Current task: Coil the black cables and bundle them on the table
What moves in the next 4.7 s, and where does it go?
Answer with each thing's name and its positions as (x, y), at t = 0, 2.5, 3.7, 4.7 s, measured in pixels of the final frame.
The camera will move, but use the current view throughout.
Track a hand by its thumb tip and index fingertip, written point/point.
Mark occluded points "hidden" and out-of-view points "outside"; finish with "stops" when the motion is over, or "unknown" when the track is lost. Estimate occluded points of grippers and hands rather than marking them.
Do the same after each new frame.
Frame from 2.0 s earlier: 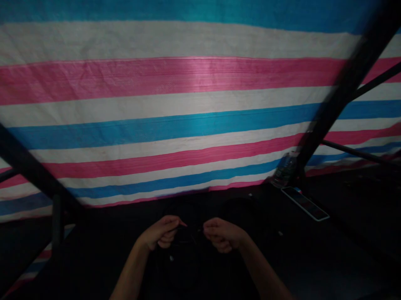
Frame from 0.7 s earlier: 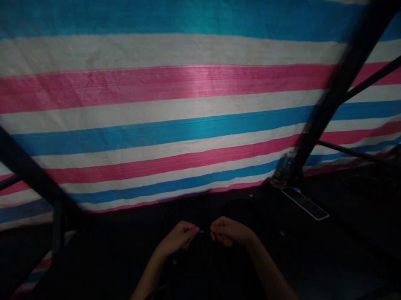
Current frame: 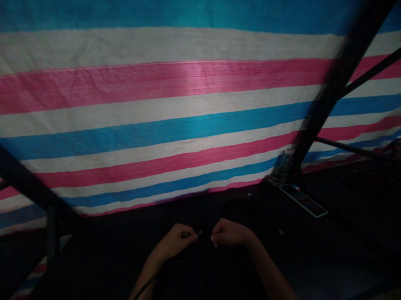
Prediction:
black cable: (191, 260) (202, 246) (228, 238) (214, 250)
left hand: (198, 236)/(195, 246) (204, 239)/(202, 243) (205, 241)/(209, 241) (204, 244)/(204, 244)
right hand: (211, 240)/(217, 248) (209, 244)/(202, 247) (263, 234)/(256, 226) (237, 268)/(224, 252)

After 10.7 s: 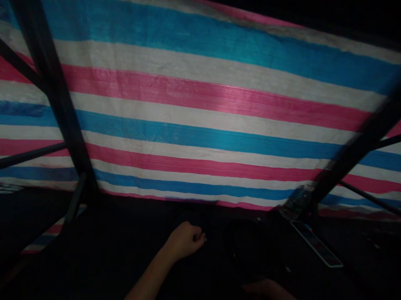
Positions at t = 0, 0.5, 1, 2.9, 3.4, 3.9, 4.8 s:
black cable: (219, 260) (212, 260) (216, 257) (241, 228) (225, 218) (217, 204) (208, 194)
left hand: (203, 236)/(196, 246) (206, 241)/(197, 252) (202, 235)/(192, 244) (175, 207)/(170, 221) (179, 207)/(178, 218) (183, 208)/(184, 218) (175, 202)/(175, 216)

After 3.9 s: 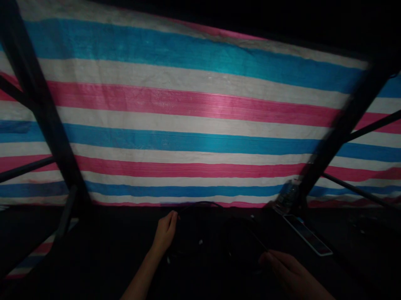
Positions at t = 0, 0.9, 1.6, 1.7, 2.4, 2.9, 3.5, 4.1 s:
black cable: (210, 205) (201, 196) (197, 210) (193, 217) (176, 229) (168, 243) (189, 261) (200, 241)
left hand: (178, 213)/(179, 222) (169, 207)/(170, 221) (203, 233)/(201, 245) (204, 235)/(207, 245) (177, 210)/(178, 212) (201, 235)/(206, 219) (189, 229)/(197, 220) (202, 232)/(206, 234)
right hand: (264, 252)/(260, 265) (240, 261)/(233, 283) (215, 231)/(211, 252) (206, 235)/(205, 257) unknown

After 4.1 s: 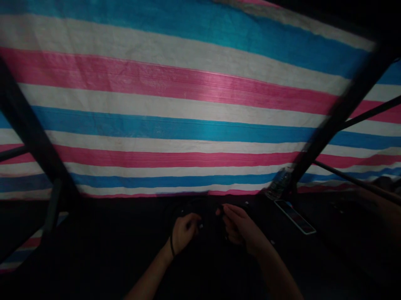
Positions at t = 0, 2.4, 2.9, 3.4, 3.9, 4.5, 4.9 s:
black cable: (197, 229) (194, 201) (205, 223) (209, 242) (204, 243) (207, 234) (204, 233)
left hand: (199, 220)/(203, 222) (185, 208)/(186, 228) (187, 205)/(183, 212) (210, 241)/(210, 241) (214, 253)/(221, 249) (210, 229)/(209, 231) (215, 233)/(214, 224)

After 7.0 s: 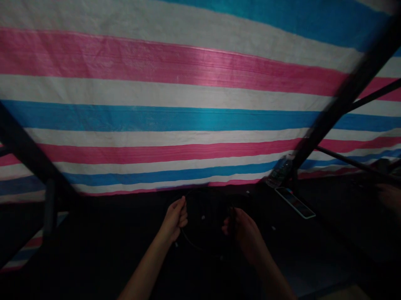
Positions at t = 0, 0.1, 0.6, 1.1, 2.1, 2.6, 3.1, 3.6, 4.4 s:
black cable: (207, 223) (207, 223) (228, 213) (240, 216) (235, 218) (235, 216) stops
left hand: (187, 197)/(184, 208) (187, 197)/(182, 208) (206, 198)/(203, 210) (223, 212)/(221, 205) (213, 225)/(214, 217) (212, 226)/(217, 215) (211, 224)/(217, 215) (211, 222)/(216, 216) (213, 228)/(218, 216)
right hand: (235, 210)/(229, 213) (233, 222)/(226, 222) (250, 210)/(248, 203) (259, 211)/(257, 204) (254, 217)/(253, 210) (253, 220)/(249, 214) (255, 216)/(251, 210) (253, 207)/(249, 200) (246, 210)/(244, 211)

